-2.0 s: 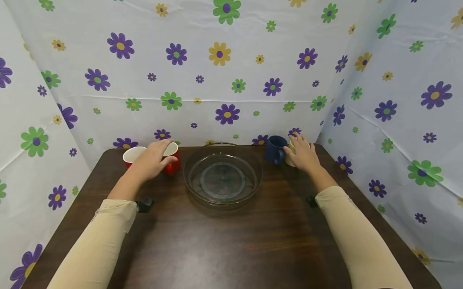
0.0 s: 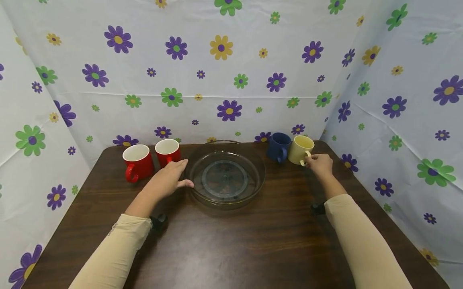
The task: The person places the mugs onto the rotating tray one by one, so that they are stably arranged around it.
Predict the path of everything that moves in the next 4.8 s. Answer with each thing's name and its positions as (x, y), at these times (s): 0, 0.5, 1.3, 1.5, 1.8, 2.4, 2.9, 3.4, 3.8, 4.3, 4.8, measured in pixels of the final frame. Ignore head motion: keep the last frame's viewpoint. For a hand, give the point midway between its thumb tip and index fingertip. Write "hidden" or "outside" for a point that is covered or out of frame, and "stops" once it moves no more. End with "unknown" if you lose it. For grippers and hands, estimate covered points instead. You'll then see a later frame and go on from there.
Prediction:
yellow mug: (300, 151) (300, 151) (305, 148) (305, 147) (305, 146) (306, 143) (308, 141) (309, 140) (309, 138) (309, 137) (306, 134)
right hand: (309, 159) (310, 158) (314, 155) (314, 155) (315, 154) (315, 152) (318, 150) (319, 148) (319, 146) (320, 144) (318, 142)

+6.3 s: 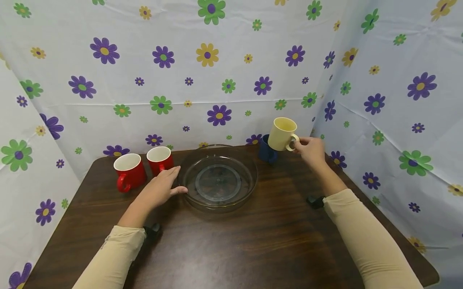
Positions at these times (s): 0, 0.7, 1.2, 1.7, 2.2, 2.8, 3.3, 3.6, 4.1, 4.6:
yellow mug: (282, 134) (275, 134) (274, 135) (271, 135) (269, 135) (265, 135) (262, 133) (261, 134) (257, 135) (255, 135)
right hand: (296, 141) (290, 141) (288, 142) (285, 141) (283, 141) (280, 141) (277, 139) (276, 139) (271, 141) (269, 141)

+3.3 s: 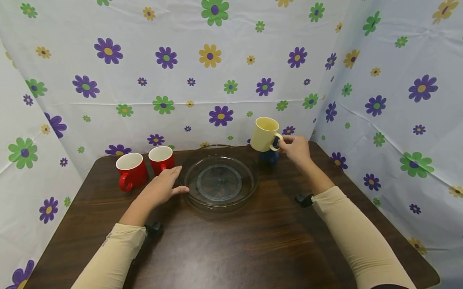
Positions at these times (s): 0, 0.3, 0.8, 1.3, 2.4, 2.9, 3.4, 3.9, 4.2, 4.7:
yellow mug: (264, 134) (263, 135) (258, 136) (256, 135) (248, 137) (244, 138) (238, 139) (229, 142) (226, 143) (220, 144)
right hand: (279, 140) (278, 140) (273, 141) (271, 141) (262, 142) (259, 143) (253, 144) (244, 146) (241, 148) (235, 148)

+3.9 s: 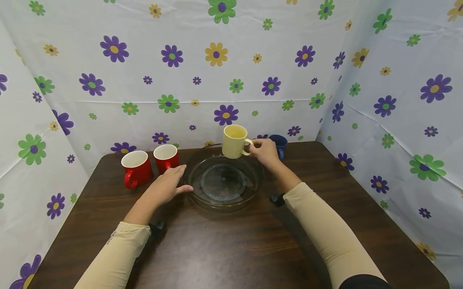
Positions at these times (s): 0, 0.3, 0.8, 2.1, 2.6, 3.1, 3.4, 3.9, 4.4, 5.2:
yellow mug: (234, 141) (231, 143) (225, 143) (215, 153) stops
right hand: (249, 146) (246, 147) (240, 147) (231, 152) (232, 152) (256, 138) (283, 138) (278, 154) (280, 155) (285, 151)

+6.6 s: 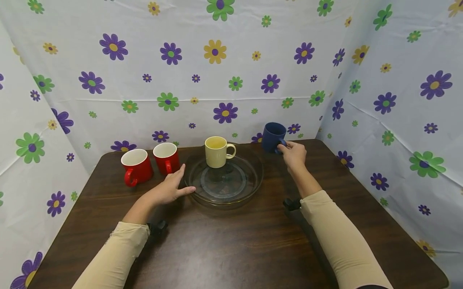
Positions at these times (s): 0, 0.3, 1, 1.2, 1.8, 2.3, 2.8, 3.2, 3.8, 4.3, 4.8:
dark blue mug: (273, 137) (271, 136) (265, 135) (264, 135) (261, 138) (256, 140) (248, 144) (242, 150) (237, 158) (236, 161) (234, 163)
right hand: (281, 144) (278, 143) (274, 141) (273, 141) (269, 145) (264, 146) (257, 150) (252, 156) (247, 163) (244, 169) (237, 177)

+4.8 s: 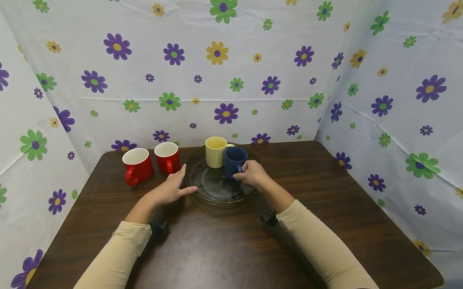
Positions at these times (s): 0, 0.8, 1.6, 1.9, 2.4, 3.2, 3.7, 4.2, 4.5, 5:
right hand: (238, 176) (238, 170) (256, 165) stops

